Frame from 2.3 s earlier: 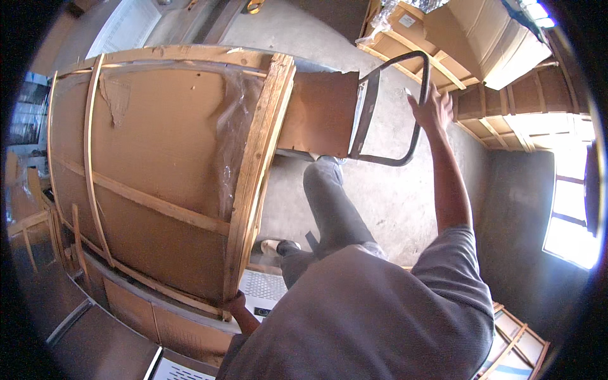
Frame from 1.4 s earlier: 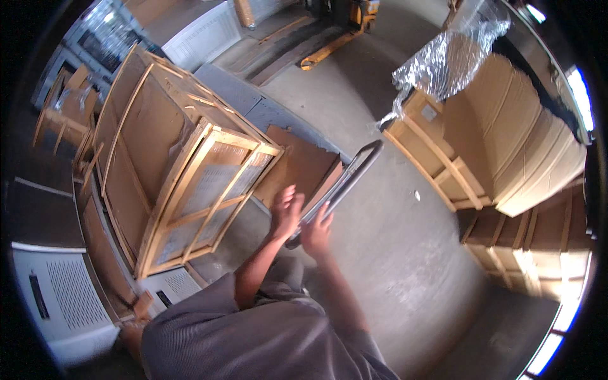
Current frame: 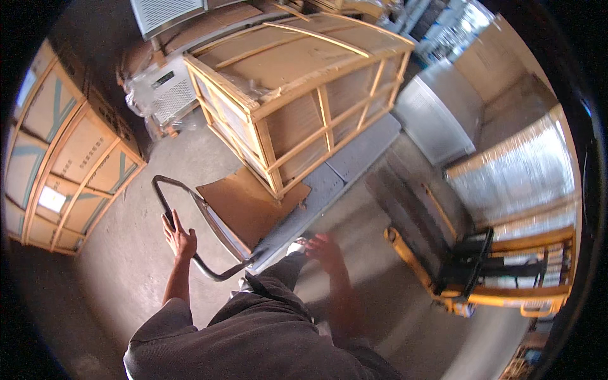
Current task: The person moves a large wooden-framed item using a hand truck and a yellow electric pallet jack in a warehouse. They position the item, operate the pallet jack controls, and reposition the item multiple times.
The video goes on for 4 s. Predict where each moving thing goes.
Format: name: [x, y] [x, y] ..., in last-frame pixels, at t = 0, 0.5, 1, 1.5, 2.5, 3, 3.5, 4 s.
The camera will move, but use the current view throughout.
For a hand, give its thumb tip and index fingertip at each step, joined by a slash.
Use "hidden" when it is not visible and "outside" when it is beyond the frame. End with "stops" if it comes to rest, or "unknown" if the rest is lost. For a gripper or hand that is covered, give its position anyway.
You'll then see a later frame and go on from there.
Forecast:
large wood-framed cardboard crate: [295, 95] [295, 95] [300, 91] [296, 87] [312, 88] [329, 96] stops
blue platform hand truck with black handle: [290, 204] [289, 204] [295, 206] [294, 203] [313, 185] stops
left hand: [189, 233]/[172, 210] [180, 232]/[165, 231] [172, 239]/[161, 241] [182, 248]/[171, 251] [233, 103]/[233, 108] [228, 98]/[225, 102] stops
right hand: [322, 241]/[314, 235] [321, 138]/[305, 155] [289, 79]/[285, 92] [290, 84]/[286, 87] [342, 67]/[335, 82] [326, 64]/[325, 68] [329, 64]/[328, 71] [332, 66]/[329, 72]

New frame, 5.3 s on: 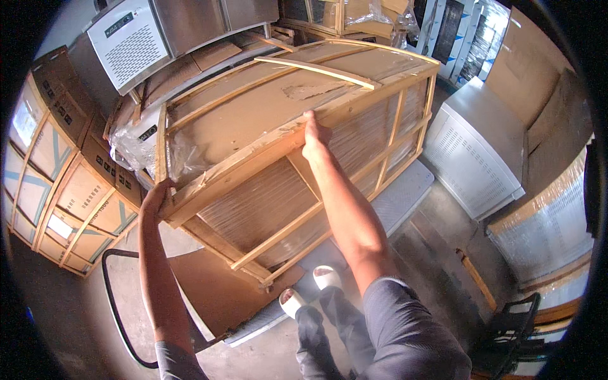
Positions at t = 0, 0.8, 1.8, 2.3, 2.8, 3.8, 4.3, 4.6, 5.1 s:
large wood-framed cardboard crate: [295, 147] [310, 137] [317, 136] [320, 133] [325, 136] [347, 81] [342, 111] [345, 113] [351, 115]
left hand: [171, 182]/[173, 188] [157, 199]/[163, 208] [160, 178]/[157, 182] [171, 176]/[160, 177] [168, 178]/[152, 182] [400, 79]/[394, 85] [401, 81]/[393, 85] [400, 79]/[395, 88] [397, 78]/[392, 86]
right hand: [307, 110]/[311, 122] [297, 125]/[304, 132] [363, 220]/[358, 215] [471, 245]/[473, 247] [451, 68]/[449, 77] [421, 67]/[424, 71] stops

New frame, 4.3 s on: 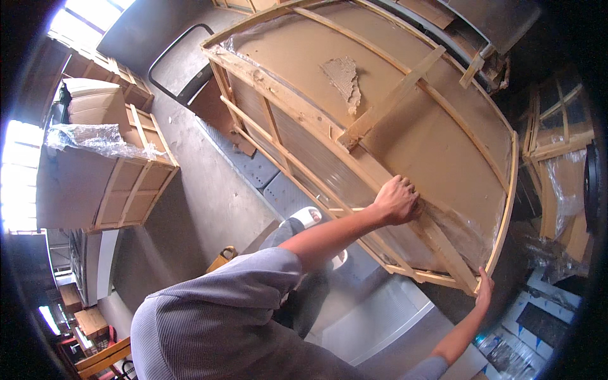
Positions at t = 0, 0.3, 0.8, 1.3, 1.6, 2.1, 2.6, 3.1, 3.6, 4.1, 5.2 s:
large wood-framed cardboard crate: [371, 142] [371, 147] [367, 153] [398, 210] [401, 213] [385, 204] [370, 224] [354, 228] [362, 226] [360, 242] [356, 204]
left hand: [417, 212]/[409, 201] [419, 211]/[406, 204] [417, 204]/[404, 198] [393, 230]/[380, 223] [385, 226]/[378, 218] [389, 229]/[379, 220] [396, 225]/[381, 214] [381, 243]/[372, 230] [380, 243]/[373, 224] [364, 245]/[354, 233] [363, 250]/[355, 242]
right hand: [480, 269]/[481, 273] [482, 271]/[480, 273] [485, 272]/[484, 273] [456, 292]/[454, 294] [449, 291]/[449, 294] [466, 286]/[463, 287] [461, 288]/[462, 286] [459, 297]/[466, 295] [454, 298]/[461, 296] [436, 310]/[436, 307] [436, 317]/[436, 315]

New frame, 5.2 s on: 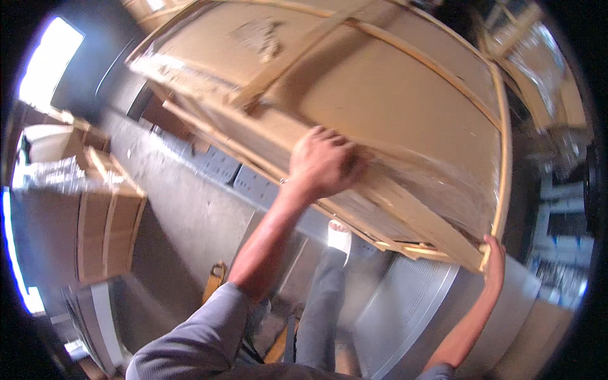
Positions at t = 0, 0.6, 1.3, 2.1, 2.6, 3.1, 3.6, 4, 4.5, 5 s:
large wood-framed cardboard crate: [333, 123] [294, 131] [264, 106] [264, 91] [232, 79] [232, 50] [211, 65] [195, 86] [210, 95] [189, 83]
left hand: [365, 162]/[349, 159] [372, 171]/[369, 162] [399, 148]/[393, 146] [415, 129]/[409, 123] [196, 184]/[198, 170] [163, 30]/[168, 24] [182, 30]/[183, 33] [161, 59]/[162, 64] [160, 59]/[163, 59] [147, 83]/[148, 90]
right hand: [490, 239]/[485, 241] [486, 142]/[498, 132] [215, 85]/[240, 59] [232, 61]/[256, 43] [242, 62]/[264, 41] [239, 56]/[268, 50] [236, 37]/[265, 53] [204, 81]/[235, 88] [203, 84]/[234, 89] [197, 107]/[221, 124]

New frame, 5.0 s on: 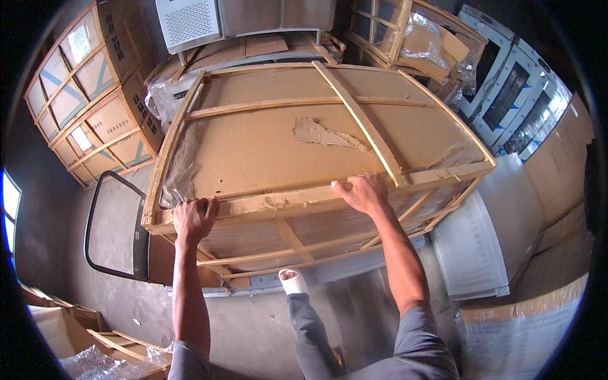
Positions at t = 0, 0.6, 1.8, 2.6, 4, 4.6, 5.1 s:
large wood-framed cardboard crate: [304, 171] [300, 178] [299, 210] [307, 210] [368, 180] [350, 174] [365, 176]
left hand: [217, 198]/[208, 212] [221, 209]/[211, 221] [219, 212]/[206, 219] [220, 227]/[210, 235] [290, 215]/[277, 214] [306, 221]/[294, 224] [302, 222]/[291, 227]
right hand: [334, 184]/[354, 190] [341, 190]/[353, 192] [337, 192]/[353, 199] [341, 199]/[356, 197] [376, 252]/[386, 243] [469, 166]/[470, 166] [476, 160]/[477, 161]

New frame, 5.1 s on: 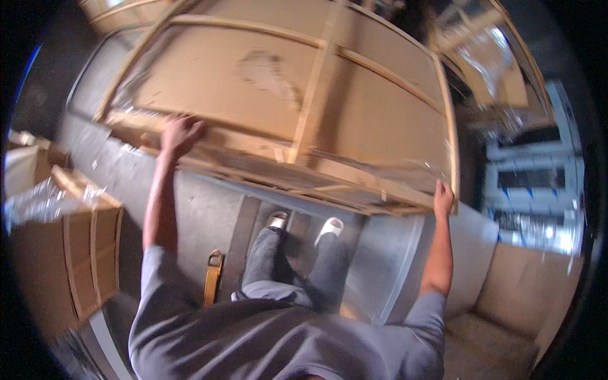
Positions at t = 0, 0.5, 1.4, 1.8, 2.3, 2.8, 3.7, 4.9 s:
large wood-framed cardboard crate: [290, 114] [333, 129] [337, 151] [329, 145] [354, 151] [401, 168] [394, 187] [383, 198]
left hand: [203, 123]/[198, 124] [178, 116]/[173, 120] [150, 102]/[150, 106] [160, 112]/[158, 114] [163, 99]/[162, 100] [422, 211]/[416, 203] [420, 210]/[403, 207] [419, 219]/[402, 217]
right hand: [437, 184]/[440, 187] [448, 179]/[456, 192] [447, 194]/[453, 206] [448, 194]/[454, 207] [440, 199]/[442, 212] [439, 202]/[438, 208] [440, 198]/[433, 192] [437, 217]/[433, 216]

